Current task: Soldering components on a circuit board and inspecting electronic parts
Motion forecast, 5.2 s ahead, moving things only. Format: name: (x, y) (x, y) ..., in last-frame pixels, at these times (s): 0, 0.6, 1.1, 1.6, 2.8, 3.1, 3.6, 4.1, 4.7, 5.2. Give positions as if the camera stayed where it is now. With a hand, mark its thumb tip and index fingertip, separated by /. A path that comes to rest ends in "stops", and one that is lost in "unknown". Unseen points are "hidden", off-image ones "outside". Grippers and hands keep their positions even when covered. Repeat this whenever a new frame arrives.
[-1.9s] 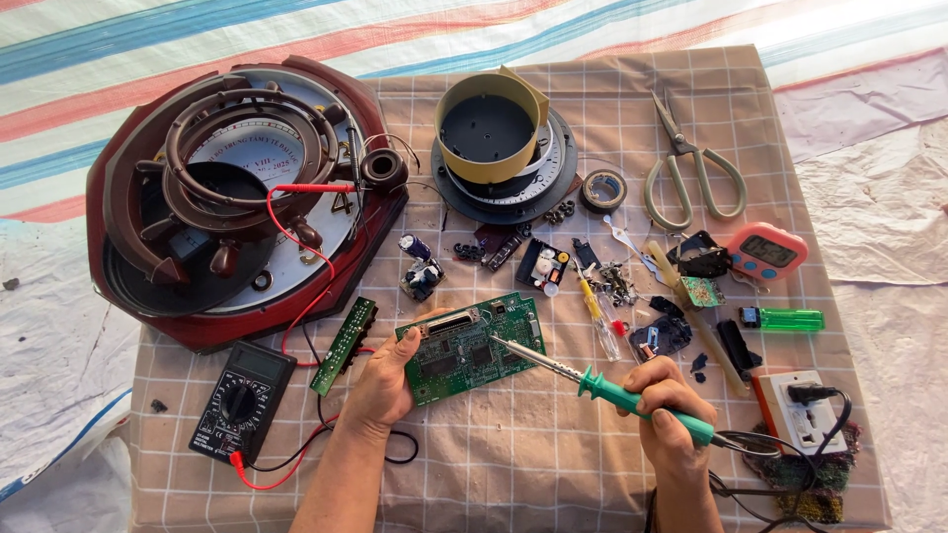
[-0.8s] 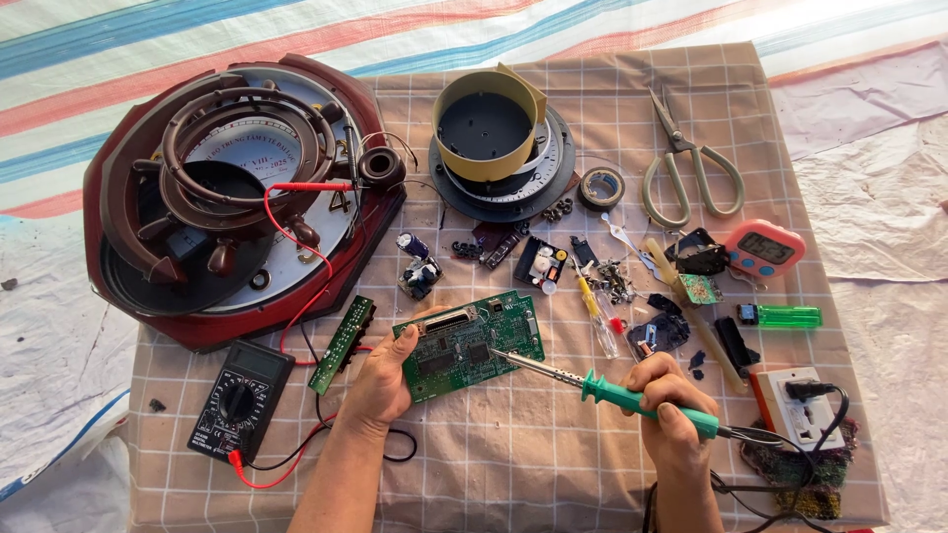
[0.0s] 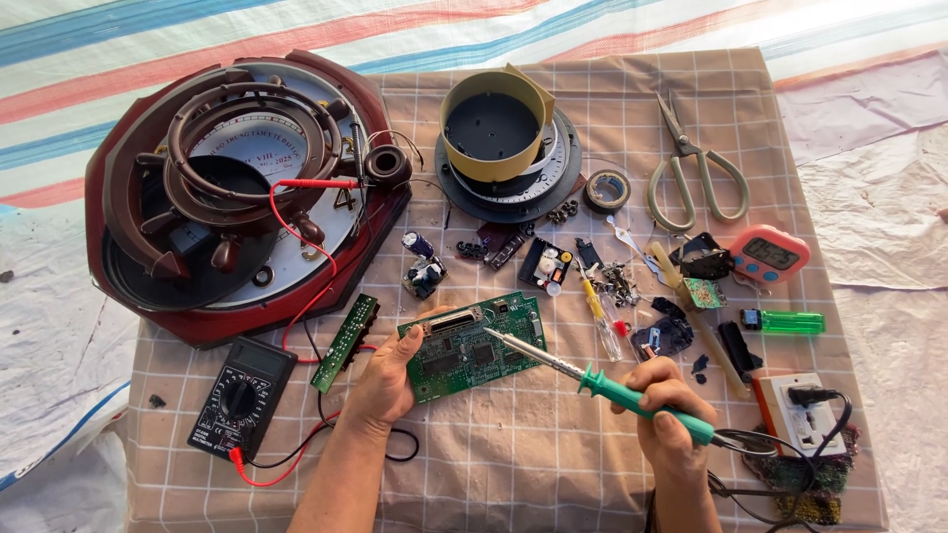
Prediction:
green-handled soldering iron: (601, 385) (586, 381) (584, 381) (583, 381) (573, 388) stops
right hand: (659, 414)/(640, 407) (635, 416)/(621, 404) (632, 414)/(618, 406) (628, 416)/(617, 411) (614, 423)/(603, 416) (617, 433)/(596, 418) (609, 425)/(597, 413) stops

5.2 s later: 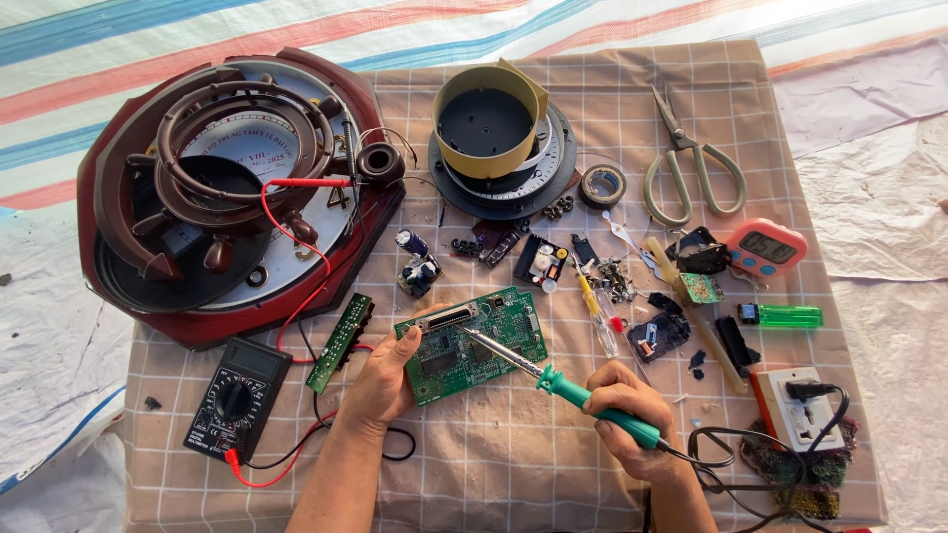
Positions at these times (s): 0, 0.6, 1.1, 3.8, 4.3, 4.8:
green-handled soldering iron: (561, 385) (575, 380) (572, 375) (618, 398) (629, 396) (632, 393)
large green circuit board: (471, 345) (470, 345) (469, 344) (475, 367) stops
right hand: (598, 423)/(586, 415) (617, 415)/(605, 406) (618, 408)/(603, 400) (664, 429)/(660, 415) (677, 427)/(676, 411) (684, 417)/(678, 403)

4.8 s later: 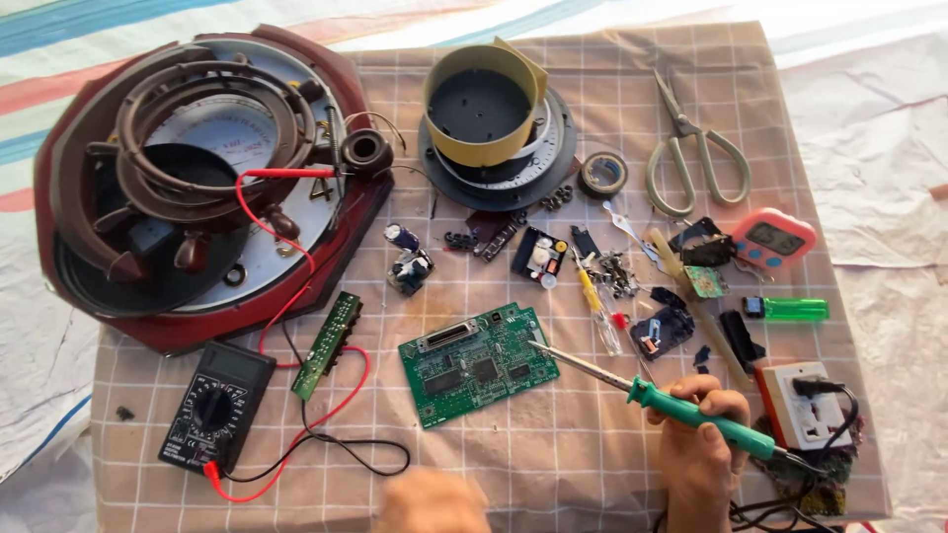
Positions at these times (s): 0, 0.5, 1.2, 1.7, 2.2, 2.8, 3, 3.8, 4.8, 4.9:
green-handled soldering iron: (652, 398) (659, 387) (695, 414) (679, 403) (678, 417) (678, 428) (677, 433) (632, 418) (598, 420) (591, 414)
left hand: (479, 526)/outside (462, 427)/(421, 349) (450, 426)/(429, 350) (448, 427)/(424, 349) (450, 427)/(428, 351) stops
right hand: (708, 424)/(702, 409) (713, 414)/(712, 402) (758, 428)/(744, 419) (721, 415)/(720, 403) (671, 419)/(680, 415) (681, 439)/(696, 435) (682, 441)/(700, 443) (673, 446)/(657, 431) (656, 460)/(632, 439) (642, 458)/(624, 439)

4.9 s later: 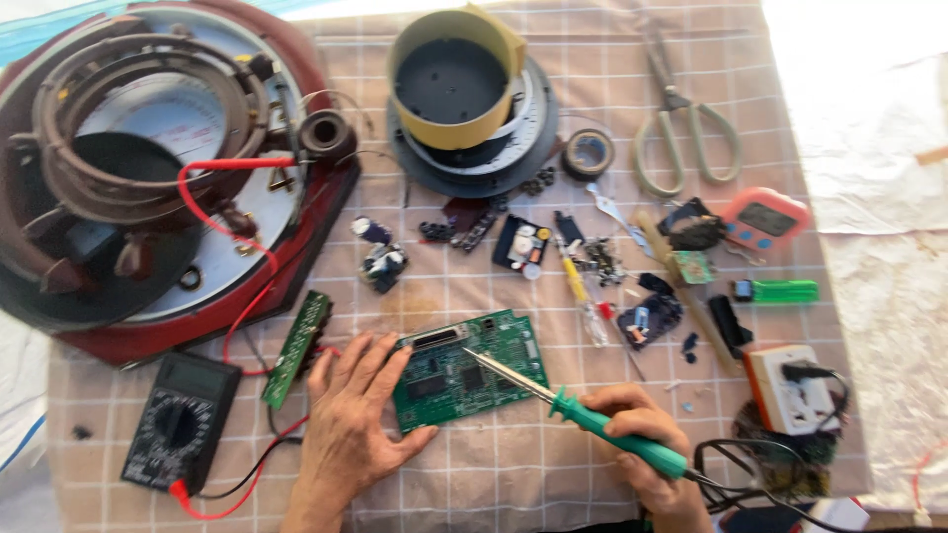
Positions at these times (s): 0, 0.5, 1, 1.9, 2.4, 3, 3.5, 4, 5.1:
green-handled soldering iron: (573, 410) (579, 400) (573, 450) (556, 457) (557, 434) (571, 427) (569, 415) (571, 424) (558, 434)
right hand: (626, 455)/(608, 435) (645, 452)/(625, 430) (638, 493)/(625, 486) (552, 461)/(547, 435) (537, 438)/(540, 421) (560, 423)/(541, 416) (561, 404)/(543, 404) (566, 411)/(548, 414) (546, 439)/(538, 430)

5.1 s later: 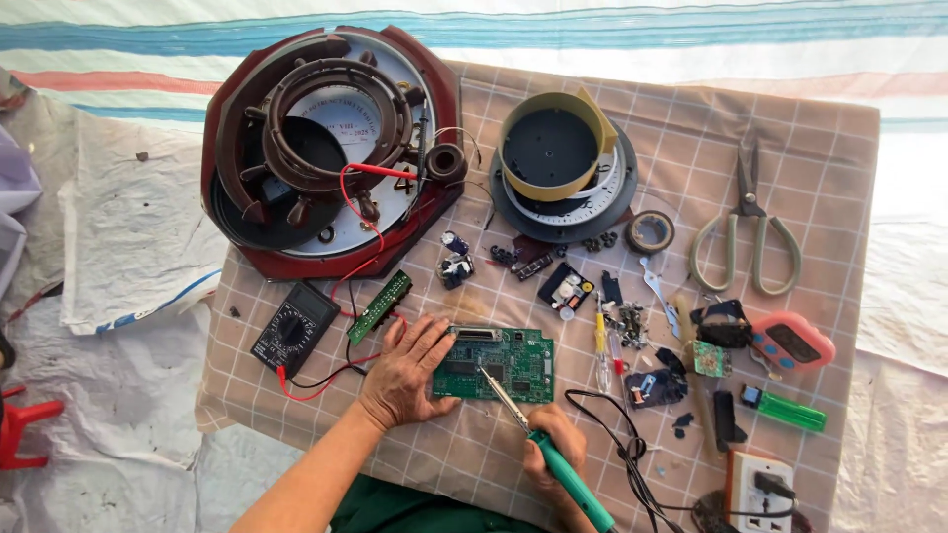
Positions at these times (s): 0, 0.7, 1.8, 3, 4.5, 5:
green-handled soldering iron: (541, 441) (540, 441) (536, 446) (534, 442) (534, 439) (519, 438)
left hand: (462, 397)/(454, 334) (436, 397)/(433, 343) (437, 416)/(424, 375) (431, 418)/(420, 377) (292, 486)/(274, 467) unknown
right hand: (529, 440)/(529, 433) (533, 432)/(529, 424) (522, 443)/(524, 427) (542, 469)/(540, 432) (536, 452)/(539, 446) (522, 453)/(526, 451)

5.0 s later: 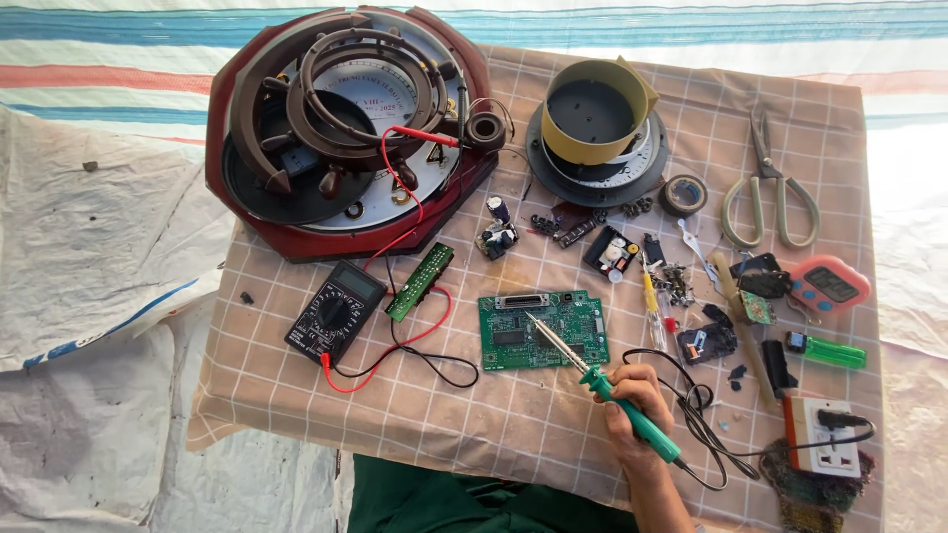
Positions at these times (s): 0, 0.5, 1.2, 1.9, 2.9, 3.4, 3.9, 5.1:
green-handled soldering iron: (600, 383) (584, 385) (608, 406) (597, 413) (616, 439) (594, 428) (608, 412) (616, 423)
right hand: (607, 399)/(610, 396) (596, 403)/(596, 398) (629, 412)/(626, 414) (609, 425)/(611, 430) (625, 461)/(627, 460) (597, 454)/(601, 451) (615, 425)/(620, 428) (617, 442)/(619, 447)

